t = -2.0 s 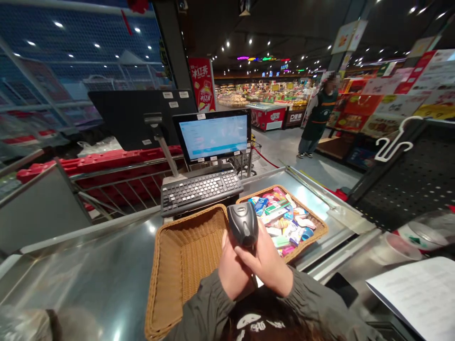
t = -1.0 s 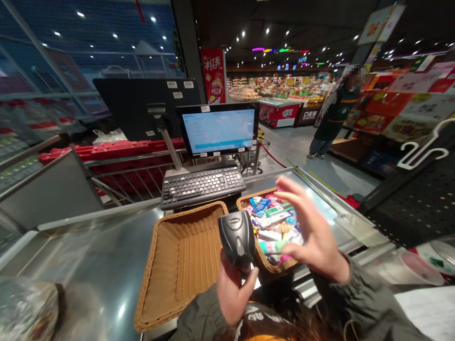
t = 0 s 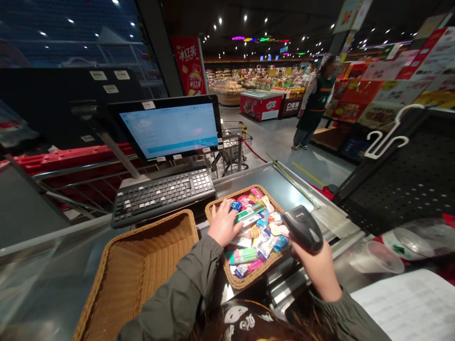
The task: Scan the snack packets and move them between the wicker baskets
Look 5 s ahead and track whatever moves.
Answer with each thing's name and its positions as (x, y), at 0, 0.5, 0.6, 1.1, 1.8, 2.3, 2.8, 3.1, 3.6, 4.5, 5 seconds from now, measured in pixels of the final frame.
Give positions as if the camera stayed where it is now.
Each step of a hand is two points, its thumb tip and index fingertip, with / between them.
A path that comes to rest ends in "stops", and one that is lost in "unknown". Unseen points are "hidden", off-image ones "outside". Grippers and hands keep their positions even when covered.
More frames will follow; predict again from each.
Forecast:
black handheld barcode scanner: (304, 228) (281, 228) (279, 229) (265, 225) (199, 218) (175, 233) (181, 214) (181, 214) (184, 221) (254, 201) (250, 203)
green gum pack: (250, 213) (252, 213) (251, 212) (239, 199) (172, 205) (152, 211) (155, 237) (166, 264) (174, 291) hidden hidden
left hand: (241, 223)/(238, 215) (246, 222)/(240, 217) (245, 222)/(241, 218) (230, 208)/(229, 203) (163, 217)/(163, 209) (142, 223)/(143, 215) (147, 247)/(147, 240) (158, 275)/(160, 266) (166, 304)/(169, 290) (233, 226)/(225, 218) (222, 211)/(221, 213)
right hand: (289, 238)/(293, 232) (277, 236)/(281, 217) (274, 236)/(280, 217) (261, 234)/(267, 212) (197, 231)/(197, 209) (175, 250)/(174, 224) (174, 232)/(182, 219) (176, 230)/(184, 219) (180, 236)/(184, 227) (242, 212)/(248, 204) (245, 215)/(247, 206)

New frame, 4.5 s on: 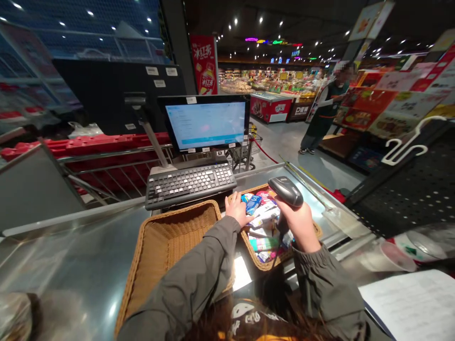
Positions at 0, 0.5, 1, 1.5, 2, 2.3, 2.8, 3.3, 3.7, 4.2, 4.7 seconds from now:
black handheld barcode scanner: (286, 191) (281, 193) (240, 180) (219, 193) (218, 199) (222, 200) (215, 210) (212, 220) (209, 227) (270, 207) (294, 200)
blue gum pack: (252, 204) (248, 197) (213, 161) (201, 168) (197, 170) (192, 181) (182, 215) (192, 246) (191, 258) hidden hidden
white and purple candy packet: (262, 210) (262, 210) (262, 210) (262, 210) (262, 210) (262, 210) (262, 210) (262, 210) (262, 210) (267, 212) (272, 213)
left hand: (255, 216)/(246, 209) (245, 202)/(244, 203) (201, 168)/(202, 162) (189, 176)/(192, 169) (186, 180)/(190, 172) (182, 187)/(186, 180) (176, 219)/(179, 211) (189, 248)/(193, 244) (188, 262)/(192, 257) (238, 236)/(237, 221) (270, 223)/(265, 218)
right hand: (276, 199)/(278, 195) (277, 203)/(277, 196) (236, 193)/(237, 182) (214, 206)/(217, 192) (212, 214)/(214, 203) (215, 214)/(220, 200) (210, 223)/(214, 215) (208, 233)/(211, 228) (208, 239)/(208, 233) (262, 219)/(266, 213) (287, 209)/(290, 207)

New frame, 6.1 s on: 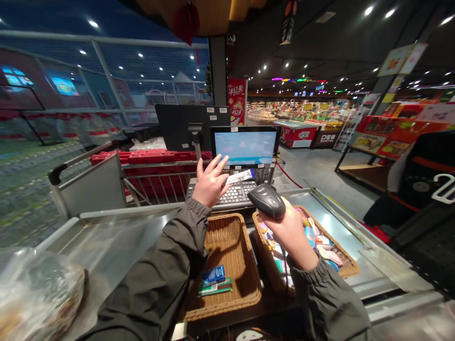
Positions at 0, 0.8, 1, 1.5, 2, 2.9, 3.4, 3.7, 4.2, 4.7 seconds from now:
black handheld barcode scanner: (267, 201) (265, 202) (261, 203) (247, 217) (234, 224) (316, 217) (323, 211) (322, 210) (308, 201) (266, 197)
white and purple candy packet: (240, 176) (234, 180) (228, 187) (219, 235) (202, 261) (200, 266) stops
white and purple candy packet: (286, 226) (286, 226) (286, 226) (286, 226) (286, 226) (286, 226) (291, 221) (290, 217) (267, 186) (242, 179)
left hand: (230, 183)/(229, 181) (223, 187)/(223, 185) (219, 194)/(218, 193) (210, 239)/(208, 240) (201, 268)/(201, 266) (282, 232)/(278, 218) (285, 229)/(281, 227) (282, 223)/(279, 221) (253, 192)/(251, 193) (229, 184)/(228, 184)
right hand: (262, 211)/(264, 200) (260, 212)/(262, 203) (256, 213)/(257, 204) (244, 228)/(246, 220) (232, 236)/(233, 230) (308, 224)/(312, 221) (319, 219)/(320, 216) (317, 217)/(319, 215) (300, 209)/(302, 203) (261, 206)/(264, 195)

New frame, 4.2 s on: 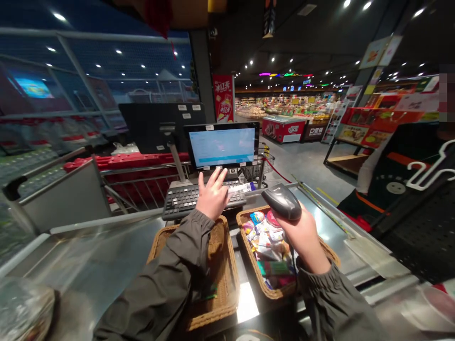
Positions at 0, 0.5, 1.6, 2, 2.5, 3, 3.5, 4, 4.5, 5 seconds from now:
black handheld barcode scanner: (282, 202) (237, 202) (224, 214) (226, 218) (224, 220) (249, 215) (317, 212) (321, 207) (307, 203) (283, 203)
white and purple candy packet: (242, 189) (214, 182) (202, 186) (204, 205) (192, 254) (189, 262) (187, 269) (184, 277) stops
white and purple candy packet: hidden hidden hidden hidden (282, 232) (282, 232) (282, 232) (282, 232) (272, 228) (243, 192)
left hand: (229, 195)/(227, 196) (201, 189)/(200, 189) (187, 196)/(187, 196) (188, 217)/(187, 215) (186, 266)/(184, 260) (204, 255)/(203, 241) (275, 241)/(274, 227) (279, 232)/(278, 231) (263, 232)/(263, 229) (227, 199)/(225, 198)
right hand: (273, 212)/(277, 204) (231, 212)/(236, 200) (217, 226)/(223, 214) (219, 231)/(225, 219) (218, 232)/(223, 224) (241, 226)/(247, 220) (303, 220)/(311, 214) (311, 214)/(316, 211) (298, 211)/(303, 207) (274, 214)/(279, 204)

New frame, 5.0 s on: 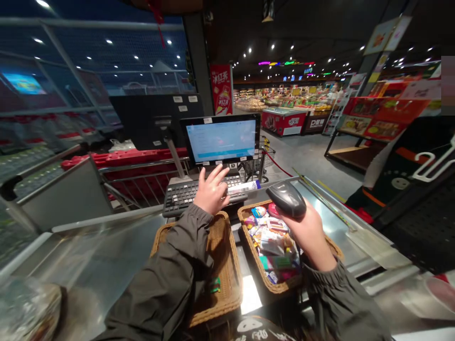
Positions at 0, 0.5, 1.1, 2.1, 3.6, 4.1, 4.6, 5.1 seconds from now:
black handheld barcode scanner: (287, 199) (246, 196) (232, 204) (229, 209) (298, 218) (307, 214) (278, 196) (240, 197)
white and purple candy packet: (244, 188) (216, 176) (207, 175) (205, 227) hidden hidden (202, 302) (202, 302)
orange and white candy stick pack: (274, 237) (274, 237) (274, 237) (274, 237) (274, 237) (276, 228) (229, 184) (207, 182)
left hand: (228, 195)/(226, 194) (197, 186)/(195, 186) (188, 187)/(186, 187) (183, 240)/(182, 238) (261, 239)/(260, 238) (260, 224)/(258, 232) (203, 200)/(205, 205) (181, 201)/(183, 206)
right hand: (278, 210)/(283, 200) (239, 208)/(244, 193) (223, 218)/(229, 205) (221, 222)/(229, 210) (287, 228)/(292, 220) (295, 222)/(302, 218) (266, 206)/(273, 196) (232, 206)/(239, 195)

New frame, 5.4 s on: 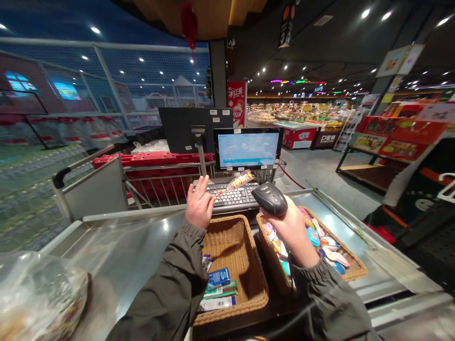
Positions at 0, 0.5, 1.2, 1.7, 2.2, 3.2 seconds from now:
black handheld barcode scanner: (270, 199) (265, 203) (265, 203) (250, 215) (250, 218) (337, 227)
orange and white candy stick pack: (238, 182) (233, 183) (224, 196) (211, 233) (200, 258) (226, 247)
left hand: (213, 197)/(214, 201) (210, 198)/(210, 203) (202, 210)/(203, 214) (196, 240)/(199, 242) (205, 267)/(204, 263) (284, 257)/(283, 231)
right hand: (264, 208)/(268, 200) (260, 213)/(261, 206) (258, 213)/(261, 205) (244, 225)/(248, 219) (245, 229)/(247, 223) (326, 234)/(330, 231)

